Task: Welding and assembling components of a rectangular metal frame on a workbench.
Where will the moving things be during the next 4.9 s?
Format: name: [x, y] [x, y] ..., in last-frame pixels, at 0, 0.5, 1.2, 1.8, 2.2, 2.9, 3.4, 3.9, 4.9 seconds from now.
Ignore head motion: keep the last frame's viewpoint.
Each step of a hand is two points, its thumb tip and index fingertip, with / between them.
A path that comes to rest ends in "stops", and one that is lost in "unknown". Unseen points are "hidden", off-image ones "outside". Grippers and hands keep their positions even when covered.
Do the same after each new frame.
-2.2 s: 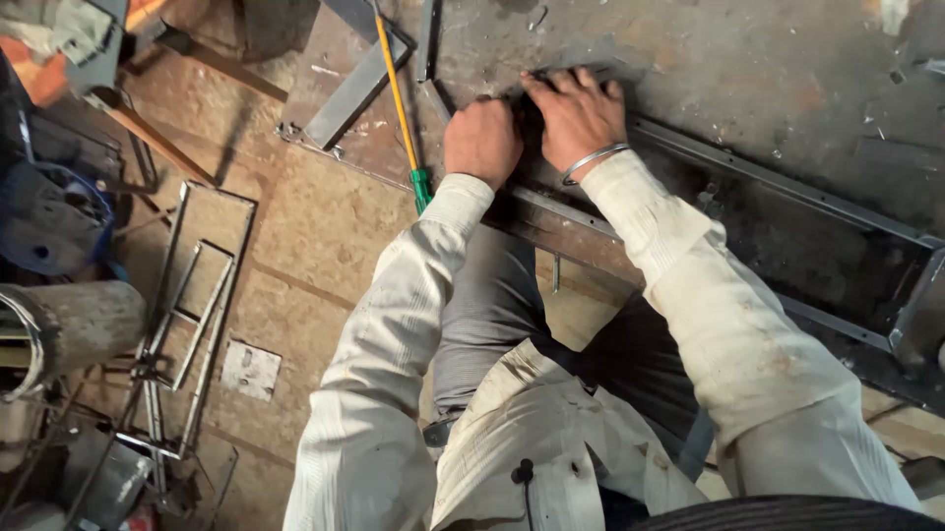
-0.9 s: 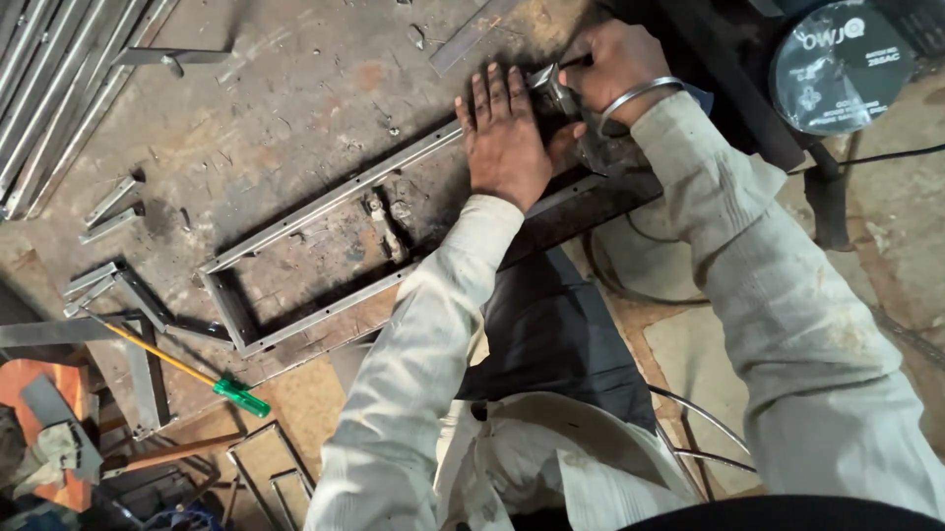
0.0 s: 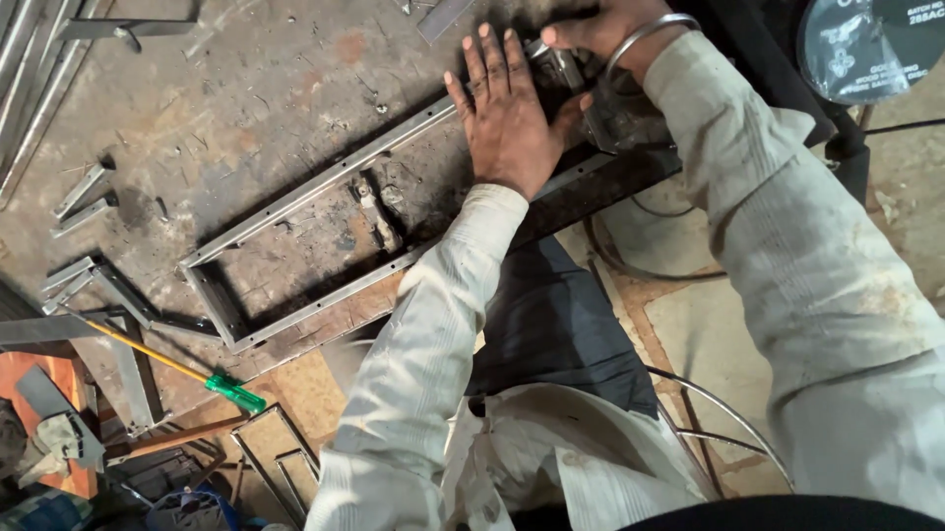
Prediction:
black MIG welding torch: [848, 156] [848, 156] [848, 156] [848, 156] [860, 183] [894, 238] [687, 105] [688, 96] [684, 95]
left hand: [586, 97]/[499, 31] [587, 94]/[496, 19] [590, 91]/[506, 11] [581, 103]/[550, 40] [598, 99]/[556, 30] [613, 90]/outside [607, 93]/[516, 1] [609, 94]/[515, 1] [615, 89]/[515, 2]
right hand: [549, 40]/[559, 22] [547, 36]/[562, 3] [796, 204]/[808, 206] [714, 249]/[738, 235] [825, 204]/[877, 176] [906, 276]/[877, 236] [724, 141]/[762, 184] [724, 133]/[765, 170] [716, 130]/[765, 168]

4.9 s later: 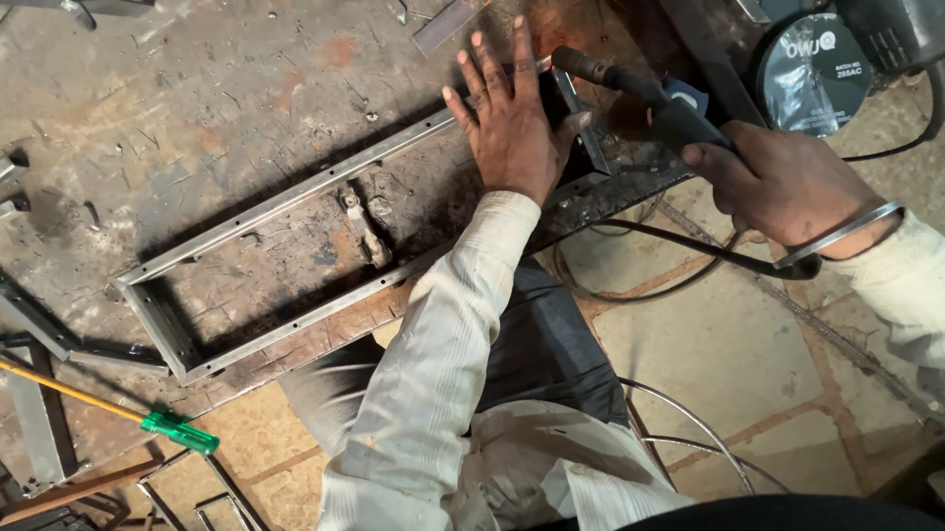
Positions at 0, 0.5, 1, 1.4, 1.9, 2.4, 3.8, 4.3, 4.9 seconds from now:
black MIG welding torch: [676, 121] [682, 115] [687, 108] [692, 103] [674, 124] [676, 124] [676, 124] [702, 149] [768, 270]
right hand: [692, 155]/[729, 189] [892, 157]/[889, 190] unknown

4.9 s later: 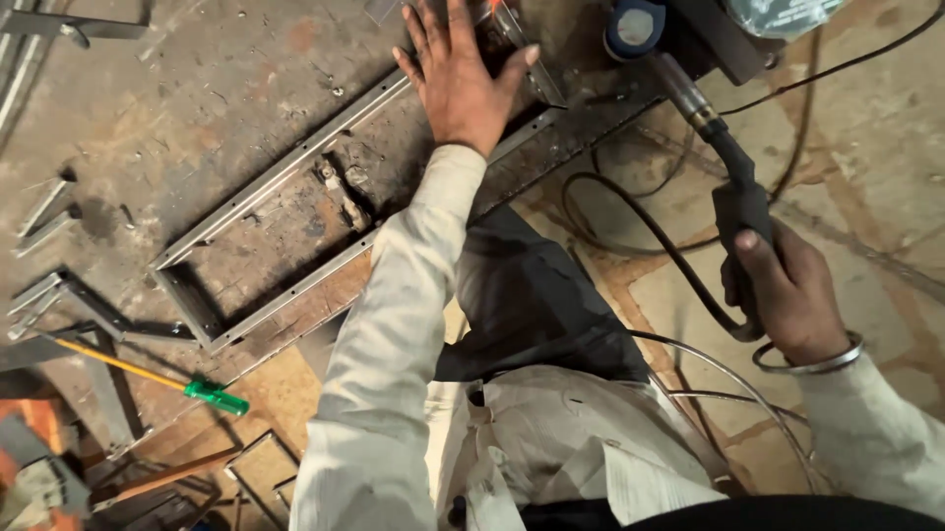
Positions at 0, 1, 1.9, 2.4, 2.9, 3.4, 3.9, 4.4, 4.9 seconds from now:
black MIG welding torch: [737, 195] [698, 220] [696, 219] [684, 214] [681, 211] [689, 209] stops
left hand: [530, 55]/outside [567, 158]/[560, 85] [496, 172]/[476, 145] [494, 175]/[478, 154] [497, 175]/[480, 159] [496, 173]/[480, 157] [490, 172]/[479, 155] [495, 168]/[482, 154] [499, 164]/[482, 152]
right hand: [741, 230]/[733, 253] [709, 260]/[708, 257] [705, 252]/[704, 262] [695, 245]/[691, 245] [691, 241]/[691, 251] [699, 240]/[696, 248] [696, 243]/[693, 250] [697, 242]/[687, 242] [699, 234]/[698, 242]

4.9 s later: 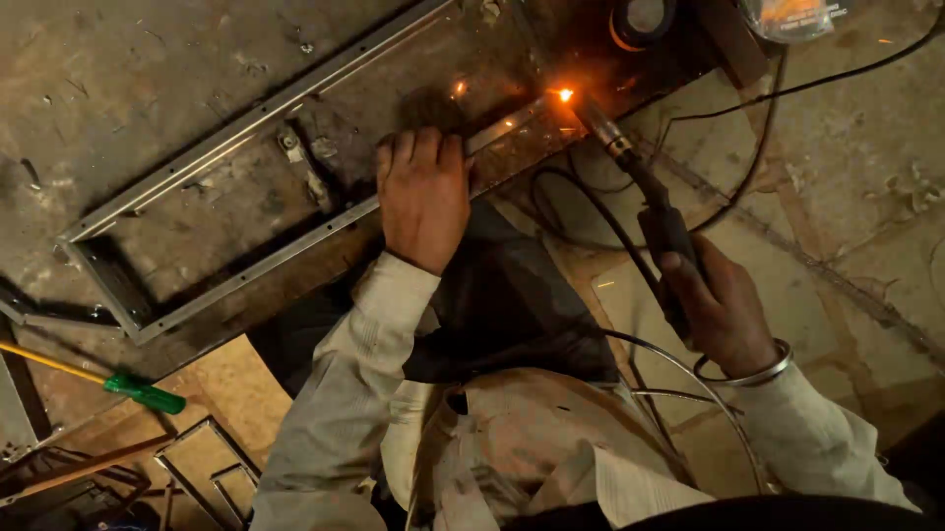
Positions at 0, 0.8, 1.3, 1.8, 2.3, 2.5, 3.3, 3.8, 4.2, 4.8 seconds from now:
black MIG welding torch: [661, 221] [654, 175] [413, 213] [231, 295] [236, 316] [242, 308] [229, 316] [231, 324] [200, 292] [213, 306]
left hand: [471, 160]/[454, 145] [454, 165]/[442, 157] [155, 337]/[93, 339] [183, 330]/[128, 300] [158, 340]/[116, 315] [170, 336]/[130, 329] [174, 344]/[130, 336] [177, 328]/[139, 344] [177, 333]/[118, 338] [174, 324]/[83, 315]
right hand: [669, 251]/[664, 257] [666, 213]/[649, 185] [449, 265]/[468, 245] [248, 325]/[281, 295] [252, 343]/[288, 324] [256, 335]/[297, 320] [243, 348]/[282, 323] [240, 357]/[277, 322] [217, 333]/[268, 304] [226, 345]/[266, 309]

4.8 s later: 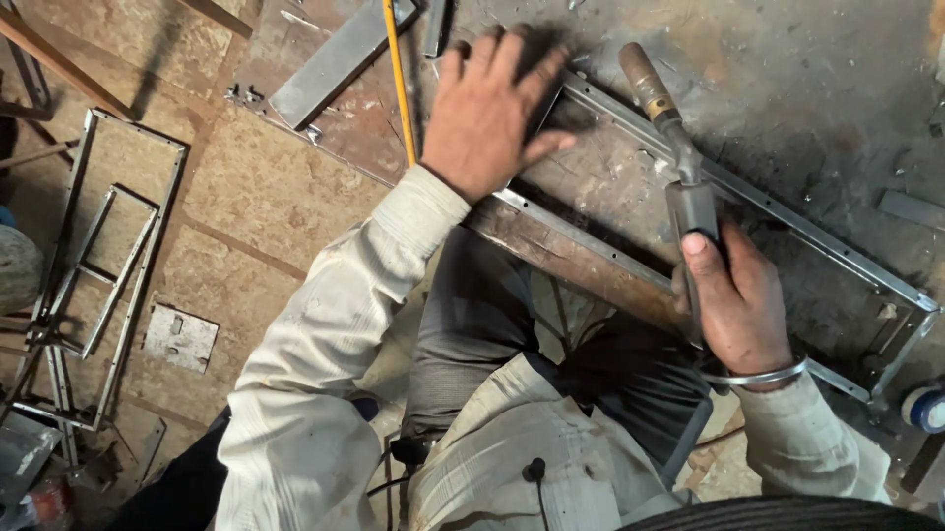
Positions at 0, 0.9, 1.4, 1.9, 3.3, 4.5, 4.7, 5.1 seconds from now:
black MIG welding torch: [690, 198] [676, 198] [667, 203] [662, 201] [653, 174] [689, 205] [693, 200] [675, 215]
left hand: [572, 130]/[542, 29] [549, 108]/[518, 103] [537, 111]/[556, 49] [539, 111]/[546, 55] [552, 120]/[523, 120] [539, 94]/[552, 52] [513, 97]/[497, 71] [513, 194]/[480, 143]
right hand: [690, 237]/[681, 234] [677, 239]/[673, 244] [669, 242]/[673, 242] [665, 240]/[667, 246] [658, 204]/[657, 226] [697, 244]/[683, 253] [702, 239]/[686, 248] [681, 251]/[679, 258]

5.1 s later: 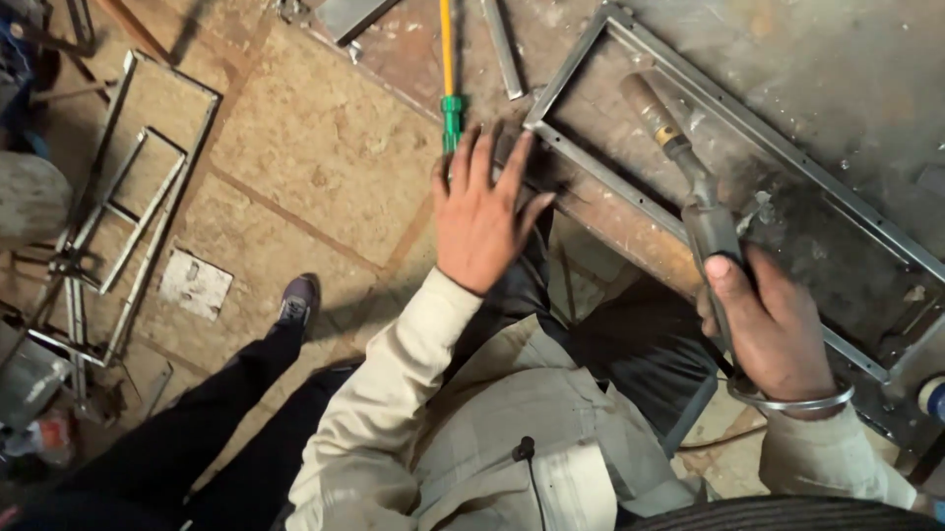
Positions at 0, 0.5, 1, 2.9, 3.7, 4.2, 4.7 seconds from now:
black MIG welding torch: [709, 221] [680, 245] [660, 266] [678, 254] [665, 247] [661, 238] [689, 234]
left hand: [545, 189]/[517, 135] [569, 172]/[555, 100] [541, 158]/[559, 104] unknown
right hand: [713, 258]/[708, 266] [680, 283]/[688, 277] [662, 297]/[675, 303] [684, 290]/[695, 292] [668, 279]/[679, 288] [670, 268]/[676, 262] [690, 266]/[692, 259]

